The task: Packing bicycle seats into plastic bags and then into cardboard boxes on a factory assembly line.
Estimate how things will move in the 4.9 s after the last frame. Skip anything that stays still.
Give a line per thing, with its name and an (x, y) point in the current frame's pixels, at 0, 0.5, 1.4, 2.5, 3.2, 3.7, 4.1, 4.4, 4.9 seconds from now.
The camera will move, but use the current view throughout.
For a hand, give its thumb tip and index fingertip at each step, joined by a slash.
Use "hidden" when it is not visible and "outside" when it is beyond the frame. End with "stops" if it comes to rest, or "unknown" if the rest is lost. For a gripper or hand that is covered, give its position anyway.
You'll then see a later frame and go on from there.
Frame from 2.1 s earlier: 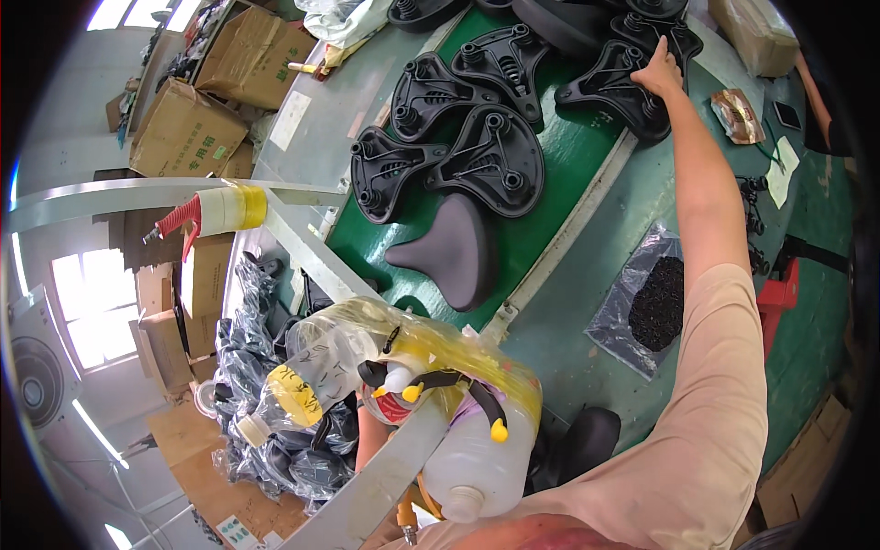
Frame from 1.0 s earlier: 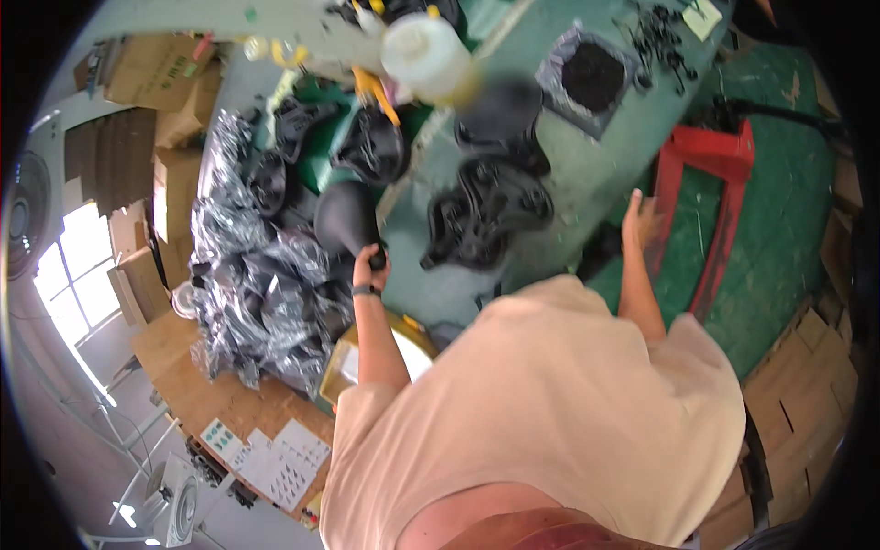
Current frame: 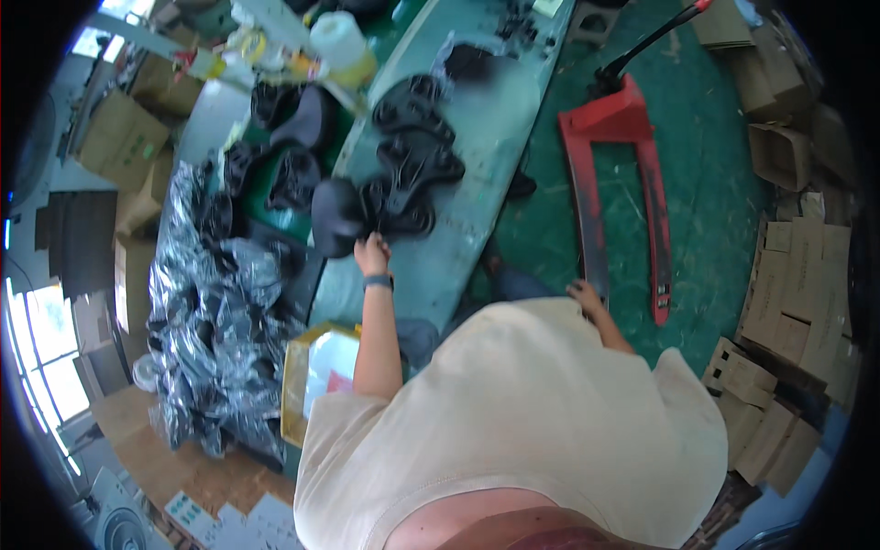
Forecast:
black bicycle seat: (520, 186) (520, 186) (529, 156) (646, 336) (359, 457) (377, 449) (369, 462) (312, 481) (223, 467)
clear plastic bag with red print: hidden hidden hidden (345, 385) (345, 385) (345, 385) (345, 388) (337, 393) (337, 405)
left hand: (372, 227)/(374, 232) (518, 188)/(510, 164) (519, 123)/(497, 101) (553, 268)/(575, 275) (429, 373)/(394, 334) (360, 338)/(362, 342) (349, 359)/(345, 360) (336, 394)/(335, 393) (356, 377)/(359, 375)
right hand: (565, 288)/(573, 280) (562, 285)/(565, 287) (517, 187)/(518, 199) (592, 203)/(590, 173) (411, 342)/(404, 316) (462, 319)/(461, 327) (462, 333)/(466, 337) (435, 343)/(432, 337) (357, 360)/(352, 369)

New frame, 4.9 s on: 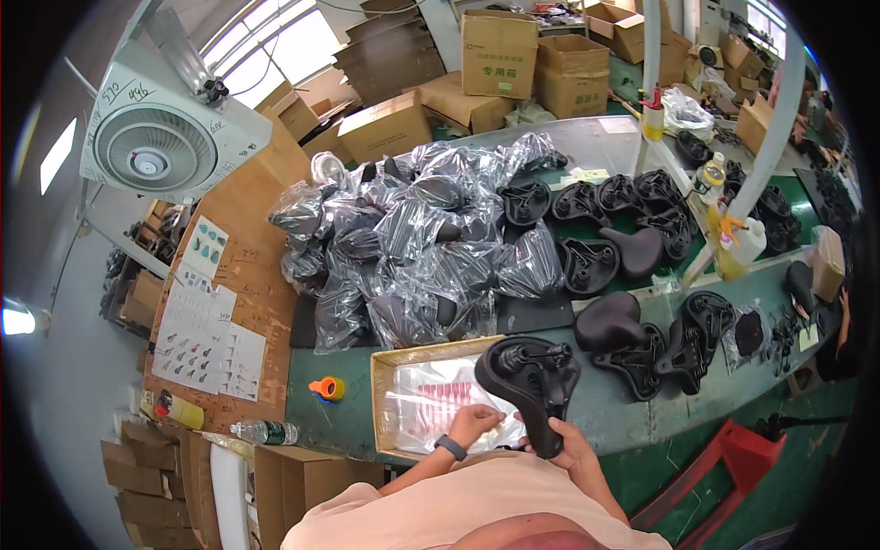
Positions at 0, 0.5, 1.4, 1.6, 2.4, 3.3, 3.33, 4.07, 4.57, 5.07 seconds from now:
black bicycle seat: (610, 323) (610, 323) hidden hidden hidden (607, 322) (603, 320) (574, 421) (478, 384) (486, 386)
black bicycle seat: (529, 382) (538, 348) (593, 396) (600, 418) (596, 385) (415, 295) (420, 305) (402, 314) stops
clear plastic bag with red print: (447, 408) (461, 398) (504, 421) (514, 434) (590, 393) (416, 293) (420, 302) (402, 317) stops
clear plastic bag with red print: hidden hidden hidden hidden (463, 405) (463, 405) (463, 405) (458, 403) (426, 421) (429, 414)
left hand: (500, 416)/(500, 416) (453, 377)/(452, 375) (435, 392)/(445, 393) (468, 396)/(477, 400) (541, 421)/(525, 381) (416, 307)/(414, 303) (435, 320)/(434, 316) (500, 395)/(496, 395) (449, 427)/(452, 426) (406, 393)/(412, 394)
right hand: (554, 417)/(527, 414) (552, 380)/(545, 372) (600, 451)/(579, 426) (581, 492)/(576, 450) (550, 432)/(575, 412) (622, 352)/(635, 320) (620, 348)/(634, 317) (572, 457)/(577, 447) (508, 419)/(490, 414) (496, 443)/(502, 401)

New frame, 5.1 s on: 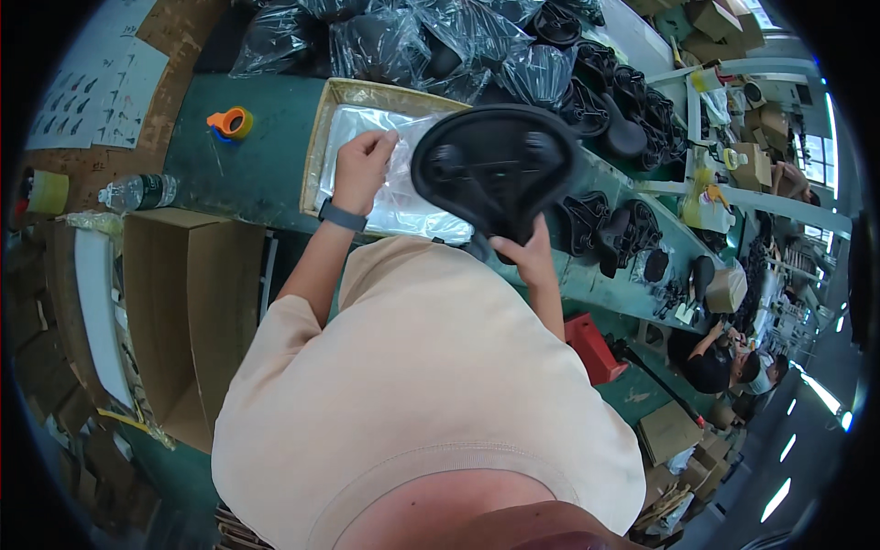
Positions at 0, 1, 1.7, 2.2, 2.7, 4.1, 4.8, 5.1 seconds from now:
black bicycle seat: (495, 168) outside outside hidden hidden hidden hidden hidden
black bicycle seat: (583, 220) (583, 220) (565, 213) (508, 248) (550, 253) (474, 186) (432, 141) (429, 46)
clear plastic bag with red print: (417, 176) outside outside hidden hidden hidden hidden hidden
clear plastic bag with red print: hidden (454, 158) (421, 164) (413, 172) (406, 171) (451, 174) (454, 126) (438, 33)
left hand: (398, 138)/(401, 142) (410, 10)/(423, 11) (458, 191)/(448, 188) (460, 198)/(450, 189) (426, 173)/(428, 173) (496, 137)/(496, 137) (524, 182)/(547, 174) (504, 210)/(523, 192)
right hand: (494, 240)/(509, 193) (506, 149)/(524, 108) (563, 207)/(580, 193) (498, 282)/(536, 269) (546, 296)/(525, 276) (472, 246)/(508, 195) (453, 224)/(471, 176) (446, 92)/(474, 46)

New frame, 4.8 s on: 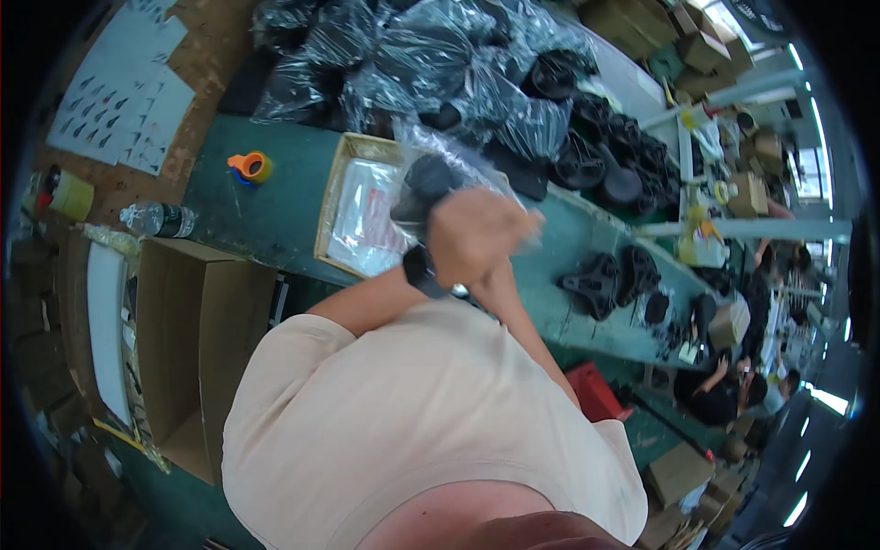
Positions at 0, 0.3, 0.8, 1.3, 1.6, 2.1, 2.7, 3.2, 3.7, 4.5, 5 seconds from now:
black bicycle seat: (437, 195) (434, 105) (426, 64) hidden hidden hidden hidden hidden hidden hidden hidden
black bicycle seat: (593, 286) (593, 286) (593, 286) (593, 286) (593, 286) (593, 288) (552, 309) (511, 249) (490, 239) (303, 92) (246, 129)
clear plastic bag with red print: (457, 183) (442, 94) (426, 64) hidden hidden hidden hidden hidden hidden hidden hidden
clear plastic bag with red print: (371, 216) (371, 216) (371, 216) (371, 216) (371, 216) (519, 219) (491, 235) (485, 280) (465, 208) (294, 88) (246, 131)
orange tape dispenser: (250, 168) (250, 168) (250, 168) (243, 179) (270, 189) hidden hidden (310, 201) stops
shallow cardboard box of plastic bags: (385, 209) (385, 209) (414, 213) stops
left hand: (516, 233)/(536, 225) (497, 258)/(513, 241) (325, 178)/(322, 176) (263, 169)/(254, 154) (287, 199)/(283, 197) (421, 234)/(421, 224) (449, 247)/(448, 246) (449, 258)/(457, 257) (501, 208)/(500, 204) (320, 122)/(333, 123) (304, 109)/(303, 109)
right hand: (455, 273)/(472, 229) (449, 151)/(473, 108) (466, 229)/(468, 213) (515, 392)/(519, 391) (524, 353)/(528, 353) (568, 271)/(571, 298) (549, 326)/(537, 328) (522, 302)/(498, 286) (474, 297)/(514, 254) (406, 242)/(397, 203) (486, 310)/(500, 287)

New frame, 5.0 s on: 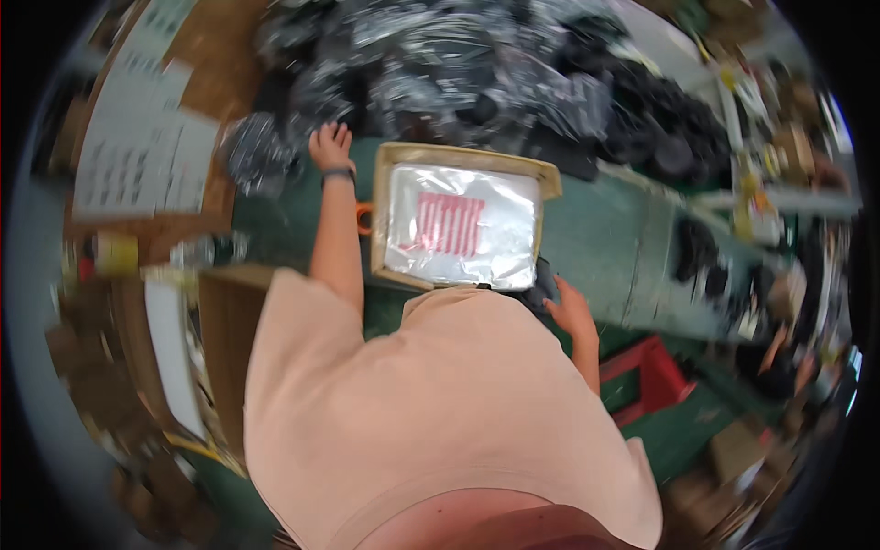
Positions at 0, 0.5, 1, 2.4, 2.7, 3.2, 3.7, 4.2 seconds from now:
black bicycle seat: (694, 247) (694, 247) (683, 226) (584, 235) stops
black bicycle seat: (755, 260) (755, 260) (755, 260) (755, 260) (753, 254) (747, 227) (695, 249) (645, 232)
black bicycle seat: hidden hidden hidden (756, 206) (756, 206) (756, 206) (753, 208) (743, 234)
left hand: (313, 135)/(312, 133) (543, 294)/(553, 278) (618, 258)/(621, 243) (624, 310)/(619, 292) (676, 312)/(672, 298) (743, 257)/(732, 231) (695, 274)/(683, 274) (647, 255)/(637, 256)
right hand: (542, 301)/(553, 275) (620, 280)/(640, 277) (655, 251)/(668, 256) (746, 291)/(756, 292) (745, 273)/(752, 274) (743, 271)/(738, 257) (750, 202)/(757, 198) (749, 232)/(749, 226)

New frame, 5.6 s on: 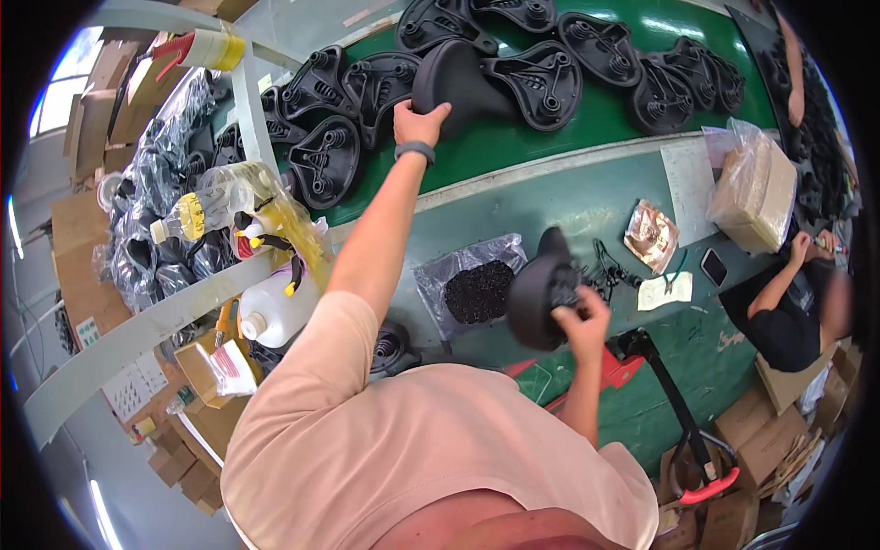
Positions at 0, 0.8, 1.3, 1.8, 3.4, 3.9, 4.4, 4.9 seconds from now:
black bicycle seat: (546, 291) (433, 314) (450, 291) stops
black bicycle seat: (455, 85) (307, 404) (295, 394) (284, 406) (218, 369) (200, 389) (184, 397) (134, 356)
clear plastic bag with red print: (226, 369) (226, 369) (226, 369) (226, 369) (192, 400) (173, 415) (166, 408) (132, 357)
left hand: (447, 106)/(412, 103) (308, 416)/(287, 409) (262, 404)/(258, 381) (259, 410)/(259, 398) (184, 377)/(187, 372) (176, 423)/(171, 421) (162, 408)/(160, 406) (110, 370)/(109, 366)
right hand: (554, 308)/(569, 293) (423, 372)/(414, 354) (307, 421)/(318, 386) (303, 431)/(298, 431) (233, 393)/(217, 376) (207, 418)/(202, 395) (212, 405)/(195, 391) (288, 367)/(291, 354)

